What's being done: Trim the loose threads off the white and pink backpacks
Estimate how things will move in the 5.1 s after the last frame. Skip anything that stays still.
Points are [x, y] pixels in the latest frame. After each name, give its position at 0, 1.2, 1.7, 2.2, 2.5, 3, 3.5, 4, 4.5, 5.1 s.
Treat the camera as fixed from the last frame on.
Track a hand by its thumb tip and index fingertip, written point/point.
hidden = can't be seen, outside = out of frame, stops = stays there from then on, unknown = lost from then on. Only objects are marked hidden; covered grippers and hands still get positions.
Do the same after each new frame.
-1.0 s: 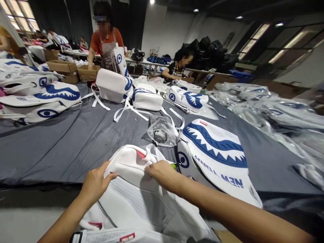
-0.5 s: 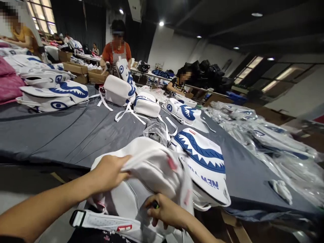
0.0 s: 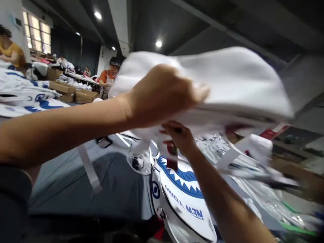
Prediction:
white backpack with blue shark print: [202, 95] [305, 192] [305, 192] [305, 192] hidden hidden hidden hidden hidden hidden
white backpack with blue shark print: [181, 196] [184, 192] outside [139, 231] [115, 219] [107, 210] [116, 209] [120, 202] [122, 200] [111, 188]
green pen-shaped tool: hidden outside outside outside outside [106, 216] [152, 209] [148, 209] [151, 212] [149, 188]
right hand: [162, 133]/[161, 127] [218, 231]/[201, 233] unknown

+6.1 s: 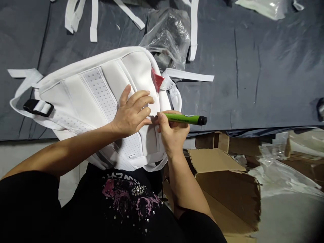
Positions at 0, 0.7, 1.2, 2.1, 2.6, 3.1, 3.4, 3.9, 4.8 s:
white backpack with blue shark print: [104, 107] [102, 105] [104, 106] [124, 140] hidden [127, 189] [126, 173] [125, 161] [121, 149]
green pen-shaped tool: [182, 118] [188, 119] [183, 119] [192, 135] hidden [124, 176] [128, 179] [138, 157] [131, 135]
left hand: [151, 121]/[146, 116] [153, 122]/[144, 116] [153, 120]/[146, 116] [143, 116]/[138, 99] unknown
right hand: [159, 112]/[160, 115] [167, 111]/[168, 116] [162, 114]/[170, 115] [168, 122]/[174, 117] unknown

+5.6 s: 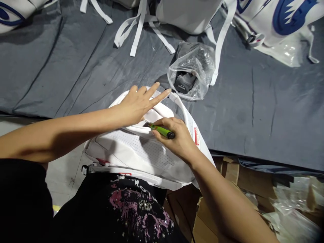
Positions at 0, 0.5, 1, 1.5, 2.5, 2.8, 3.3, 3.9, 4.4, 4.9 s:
white backpack with blue shark print: [144, 143] [141, 140] [138, 140] [137, 139] [148, 145] [151, 147] [155, 147] [156, 146] [158, 144] [163, 145]
green pen-shaped tool: [162, 130] [156, 130] [155, 130] [152, 129] [148, 130] [140, 129] [146, 129] [136, 124] [140, 127] [136, 124]
left hand: [145, 118]/[171, 89] [144, 117]/[170, 89] [145, 117]/[168, 89] [145, 115]/[167, 89] [130, 121]/[148, 83] [128, 120]/[149, 87] [122, 115]/[149, 87] [122, 116]/[149, 87] [122, 116]/[148, 86] [125, 116]/[149, 87]
right hand: [153, 130]/[151, 127] [149, 130]/[143, 126] [151, 131]/[143, 128] [146, 129]/[143, 126] [142, 131]/[137, 125] [135, 129]/[130, 122] [141, 129]/[137, 122] [130, 126]/[126, 120] [136, 128]/[131, 120] [133, 127]/[126, 120]

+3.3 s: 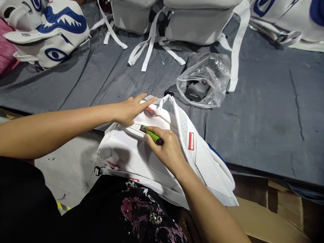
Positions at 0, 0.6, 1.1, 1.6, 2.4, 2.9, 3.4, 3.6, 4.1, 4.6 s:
white backpack with blue shark print: [162, 154] [162, 153] [165, 151] [171, 153] [172, 154] [171, 152] [169, 153] [167, 155] [165, 157] [158, 152]
green pen-shaped tool: [152, 135] [142, 130] [147, 133] [143, 130] [150, 132] [147, 131] [147, 130] [143, 130] [143, 129] [251, 101]
left hand: [131, 122]/[155, 97] [131, 123]/[155, 97] [131, 123]/[154, 96] [134, 123]/[155, 97] [133, 124]/[155, 97] [132, 124]/[154, 97] [132, 122]/[154, 98] [131, 120]/[154, 98] [129, 121]/[153, 99] [128, 115]/[153, 99]
right hand: [147, 135]/[143, 129] [137, 131]/[134, 126] [142, 134]/[138, 126] [140, 133]/[134, 126] [147, 135]/[139, 127] [143, 133]/[134, 127] [144, 133]/[135, 127] [144, 133]/[135, 126] [142, 133]/[134, 125] [219, 98]/[207, 96]

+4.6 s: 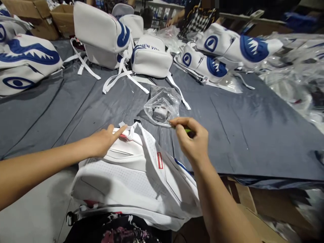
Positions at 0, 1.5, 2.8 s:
white backpack with blue shark print: [136, 179] [134, 178] [118, 188]
green pen-shaped tool: [187, 130] [174, 120] [128, 146]
small black card: hidden [159, 119] [102, 153]
left hand: [104, 145]/[126, 128] [108, 148]/[125, 127] [98, 161]/[95, 141]
right hand: [170, 128]/[163, 126] [163, 119]/[163, 120] [102, 155]/[103, 155]

